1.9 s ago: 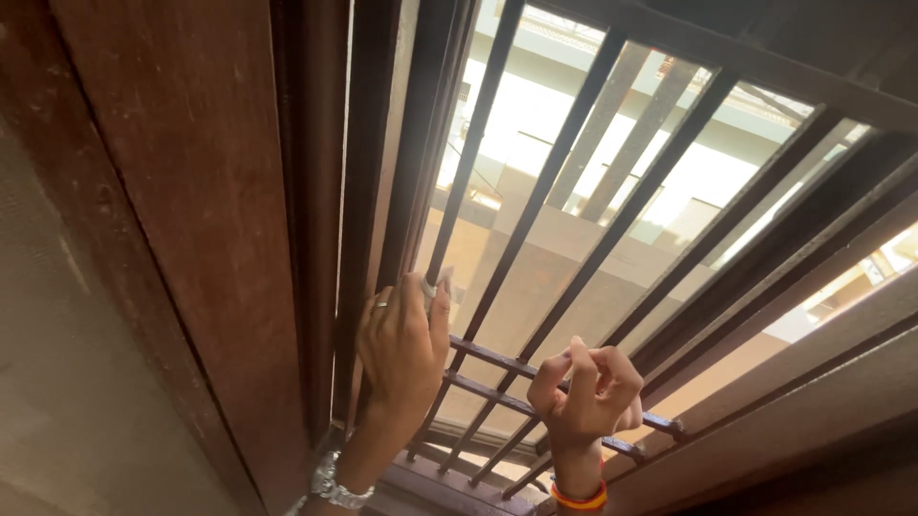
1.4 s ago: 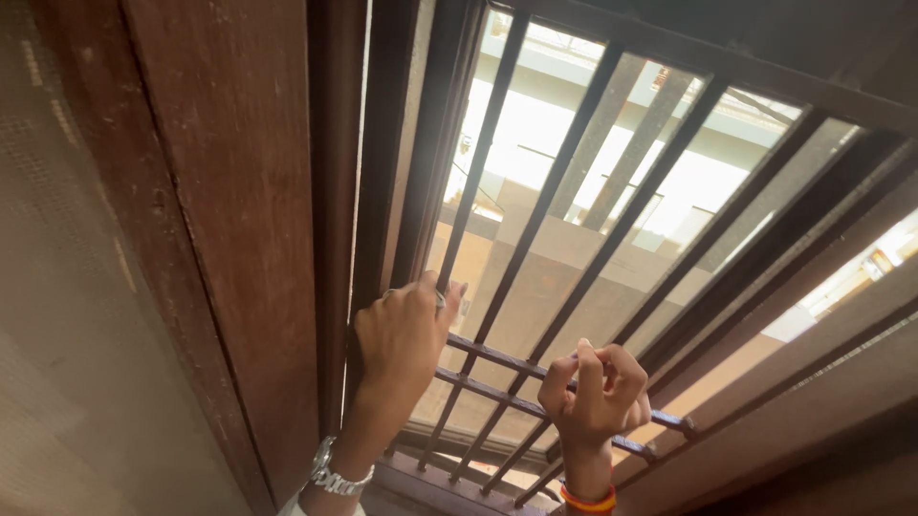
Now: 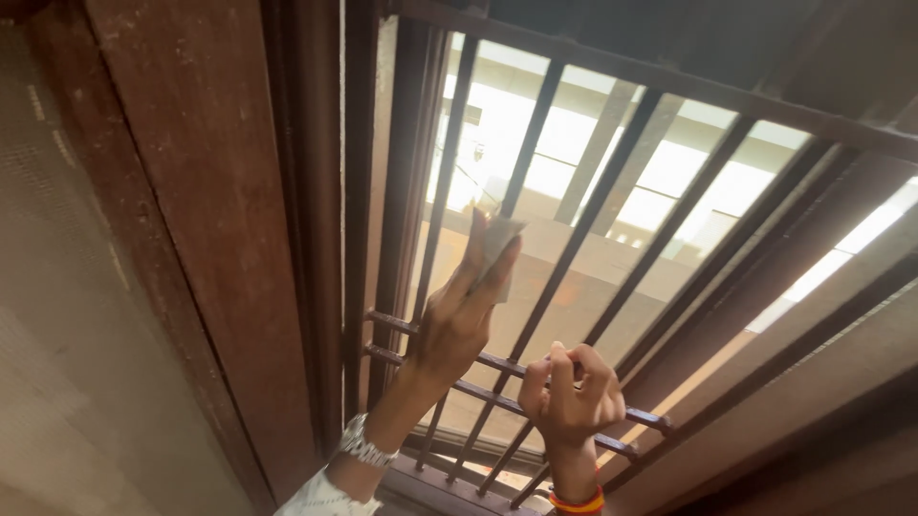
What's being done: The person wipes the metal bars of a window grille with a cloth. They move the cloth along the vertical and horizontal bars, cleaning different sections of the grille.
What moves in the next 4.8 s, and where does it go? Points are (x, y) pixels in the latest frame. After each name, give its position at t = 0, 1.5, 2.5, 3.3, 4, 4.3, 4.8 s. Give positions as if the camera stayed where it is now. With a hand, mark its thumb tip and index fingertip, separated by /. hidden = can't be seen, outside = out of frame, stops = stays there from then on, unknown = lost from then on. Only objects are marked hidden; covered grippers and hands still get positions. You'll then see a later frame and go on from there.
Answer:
off-white cleaning cloth: (499, 249) (542, 326) (732, 285) (695, 318) (598, 449) (564, 403) (518, 397)
left hand: (487, 270)/(516, 234) (485, 262)/(492, 260) stops
right hand: (559, 354)/(558, 349) (533, 348)/(553, 335) (710, 303)/(736, 309) (695, 343)/(700, 305) (629, 478)/(621, 434) (580, 422)/(575, 398) (549, 409)/(540, 385)

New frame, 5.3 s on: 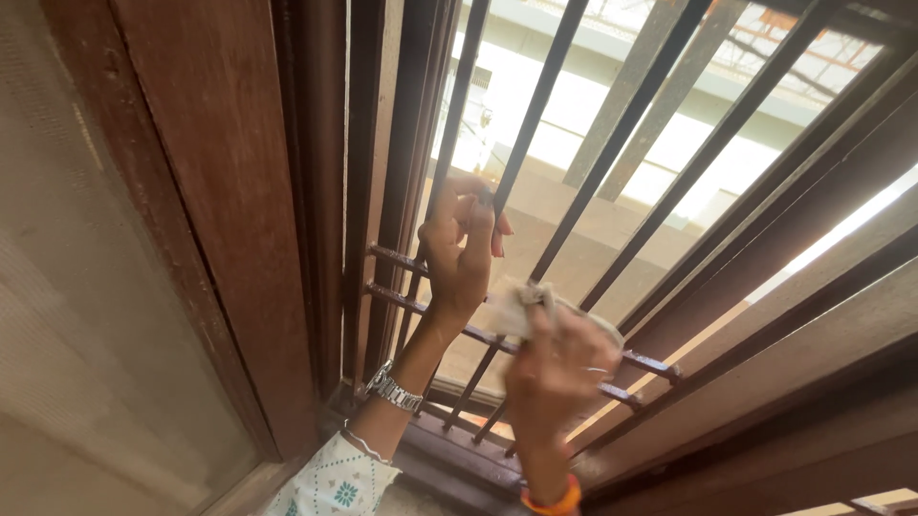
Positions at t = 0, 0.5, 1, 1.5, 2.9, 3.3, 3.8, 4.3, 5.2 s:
off-white cleaning cloth: (538, 311) (589, 318) (592, 323) (646, 334) (604, 179) (615, 155) (637, 145) (623, 170) (564, 233)
left hand: (485, 200)/(495, 199) (486, 200)/(494, 197) (488, 198)/(498, 195) (487, 197)/(496, 196) (598, 178)/(587, 161) (614, 173)/(583, 162) (629, 153)/(612, 153) (609, 175)/(599, 155) (555, 238)/(550, 204)
right hand: (547, 328)/(539, 293) (565, 313)/(572, 297) (544, 333)/(564, 319) (616, 347)/(625, 336) (591, 267)/(639, 256) (595, 275)/(637, 260) stops

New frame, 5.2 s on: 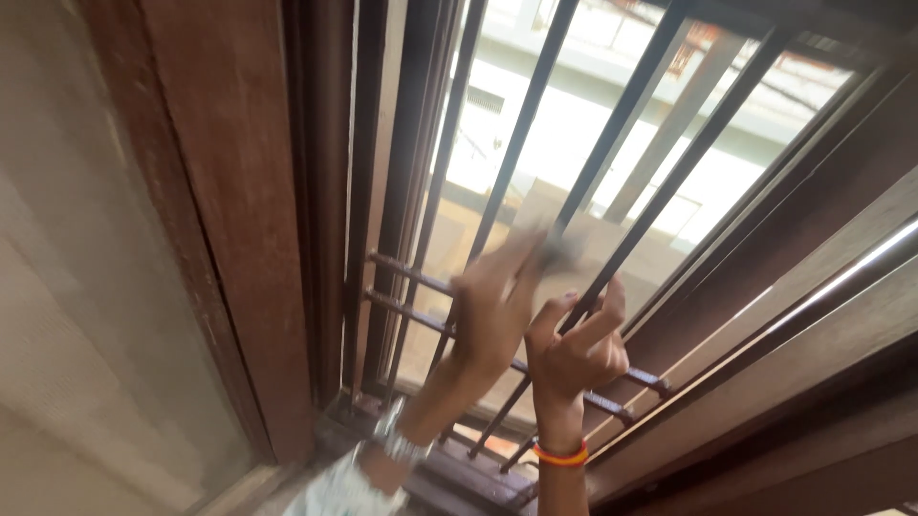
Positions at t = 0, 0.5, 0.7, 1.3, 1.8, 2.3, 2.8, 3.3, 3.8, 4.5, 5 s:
off-white cleaning cloth: (554, 249) (635, 160) (639, 162) (555, 288) (455, 184) (551, 140) (523, 203) (493, 269) (384, 266) (468, 143) (426, 263)
left hand: (545, 254)/(541, 222) (617, 166)/(610, 143) (619, 175)/(610, 149) (551, 305)/(528, 269) (421, 205)/(415, 184) (540, 147)/(519, 105) (510, 205)/(490, 169) (478, 278)/(468, 254) (370, 289)/(354, 267) (455, 167)/(433, 125) (415, 279)/(402, 249)
right hand: (581, 294)/(622, 276) (547, 278)/(629, 278) (540, 292)/(628, 280) (576, 300)/(629, 280) (579, 302)/(624, 279) (580, 301)/(626, 278) (583, 297)/(630, 271) (586, 301)/(634, 277) (582, 303)/(631, 274) (589, 303)/(637, 280) (581, 317)/(615, 296)

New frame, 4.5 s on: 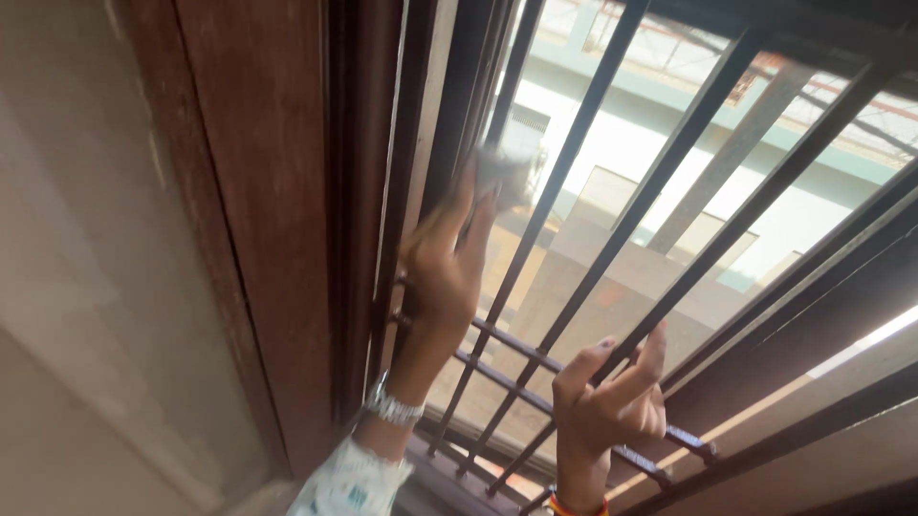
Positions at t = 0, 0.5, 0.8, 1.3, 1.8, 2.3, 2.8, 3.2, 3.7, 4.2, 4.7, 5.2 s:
off-white cleaning cloth: (505, 173) (454, 288) (493, 365) (576, 317) (679, 248) (650, 252) (892, 206) (652, 395) (682, 425) (682, 396) (556, 427) (553, 346)
left hand: (490, 196)/(472, 156) (443, 303)/(432, 272) (472, 368)/(477, 335) (494, 265)/(494, 270) (497, 271)/(498, 274) (500, 303)/(489, 304) (502, 305)/(492, 304) (500, 302)/(491, 303) (501, 307)/(493, 307) (487, 308)/(491, 309) (439, 278)/(434, 251) (436, 284)/(447, 266)
right hand: (618, 342)/(672, 325) (610, 356)/(647, 338) (487, 396)/(521, 364) (565, 338)/(560, 334) (683, 302)/(683, 258) (660, 293)/(648, 261) (900, 287)/(875, 236) (696, 442)/(669, 407) (680, 471)/(679, 429) (670, 448)/(684, 410) (590, 430)/(580, 412) (566, 388)/(554, 348)

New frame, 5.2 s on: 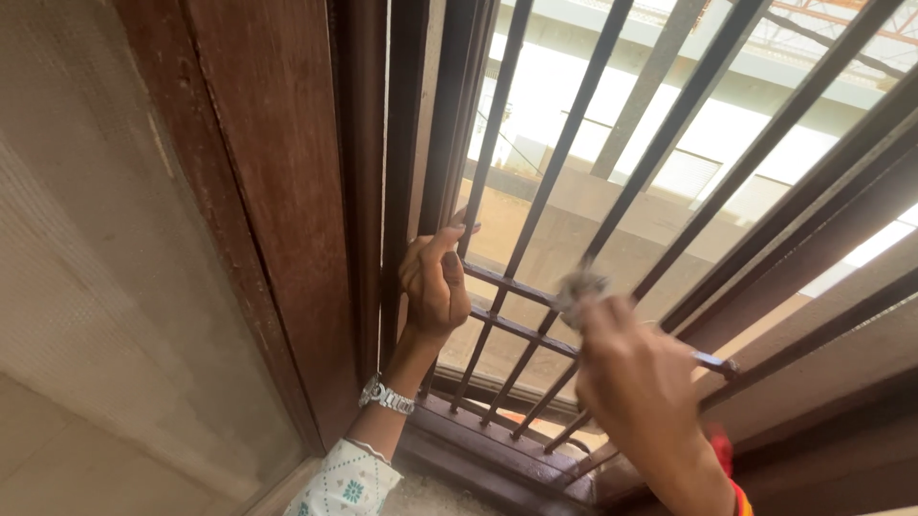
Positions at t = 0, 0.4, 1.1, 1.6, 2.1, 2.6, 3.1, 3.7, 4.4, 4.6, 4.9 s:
off-white cleaning cloth: (581, 295) (462, 323) (432, 247) (701, 344) (530, 333) (617, 372) (449, 344) (647, 371) (673, 384) (672, 372) (677, 364)
left hand: (451, 249)/(460, 229) (454, 253)/(455, 239) (439, 259)/(422, 227) (438, 250)/(449, 233) (444, 241)/(456, 234) (447, 230)/(460, 219) (458, 241)/(461, 216) stops
right hand: (598, 334)/(582, 297) (546, 340)/(491, 311) (454, 285)/(441, 255) (697, 354)/(708, 333) (530, 331)/(544, 319) (603, 377)/(634, 363) (435, 326)/(444, 304) (650, 370)/(679, 355) (653, 382)/(672, 379) (637, 357)/(651, 371) (639, 348)/(641, 351)

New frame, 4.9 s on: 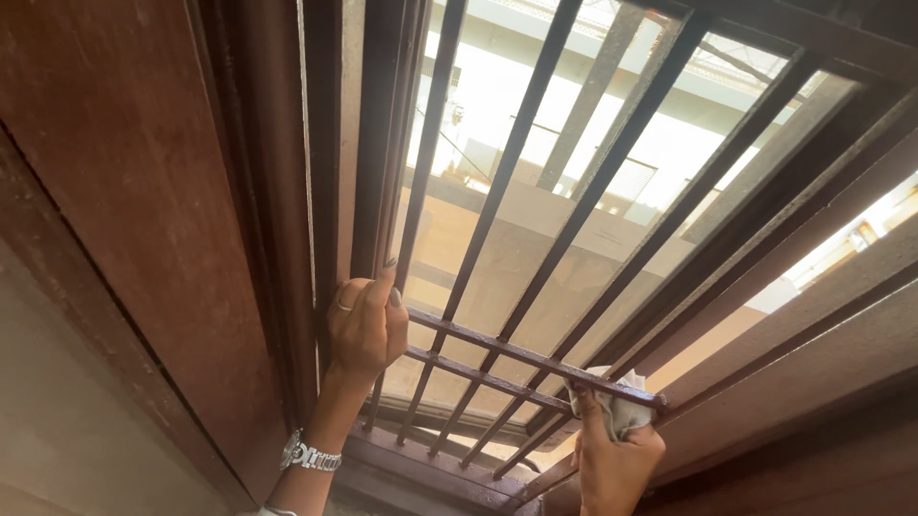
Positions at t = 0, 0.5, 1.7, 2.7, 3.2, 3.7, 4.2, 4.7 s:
off-white cleaning cloth: (617, 401) (554, 383) (442, 398) (468, 419) (440, 421) (405, 456) (345, 372) (379, 355)
left hand: (389, 290)/(391, 263) (391, 293)/(392, 265) (368, 301)/(390, 275) (449, 432)/(423, 377) (400, 401)/(413, 391) (382, 411)/(399, 384) (348, 390)/(355, 354) (406, 338)/(338, 309)
right hand: (580, 386)/(583, 387) (525, 369)/(506, 377) (419, 382)/(423, 368) (474, 412)/(471, 371) (472, 425)/(438, 428) (425, 433)/(429, 419) (407, 430)/(413, 400) (520, 398)/(522, 384)

